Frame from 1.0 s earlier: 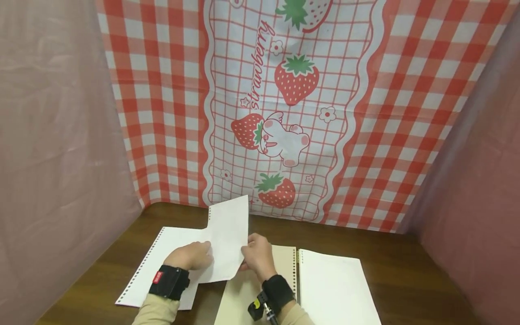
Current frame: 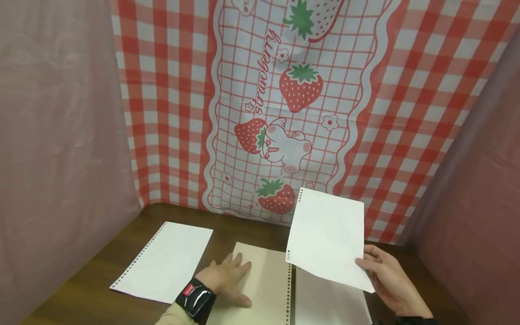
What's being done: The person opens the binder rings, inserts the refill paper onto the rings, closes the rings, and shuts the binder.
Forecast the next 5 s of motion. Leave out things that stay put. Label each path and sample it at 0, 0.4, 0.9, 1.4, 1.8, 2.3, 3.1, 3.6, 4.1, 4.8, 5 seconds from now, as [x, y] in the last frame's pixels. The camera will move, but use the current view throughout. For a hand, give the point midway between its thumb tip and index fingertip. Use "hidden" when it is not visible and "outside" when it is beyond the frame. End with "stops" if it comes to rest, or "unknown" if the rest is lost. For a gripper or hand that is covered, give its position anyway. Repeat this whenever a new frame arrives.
white refill sheet with holes at both ends: [329, 236] [335, 239] [335, 246] [336, 249] [331, 253] [331, 253] [325, 261] [315, 267] [309, 268] [305, 267] [304, 267]
open ring binder with tan cover and white pages: [291, 291] [282, 286] [278, 282] [277, 280] [271, 279] stops
left hand: [255, 281] [245, 272] [241, 268] [238, 265] [233, 262] [247, 271] [264, 283] [271, 285] stops
right hand: [356, 251] [363, 253] [366, 255] [369, 254] [369, 251] [365, 252] [358, 256] [344, 259] [338, 260] [334, 261] [334, 261]

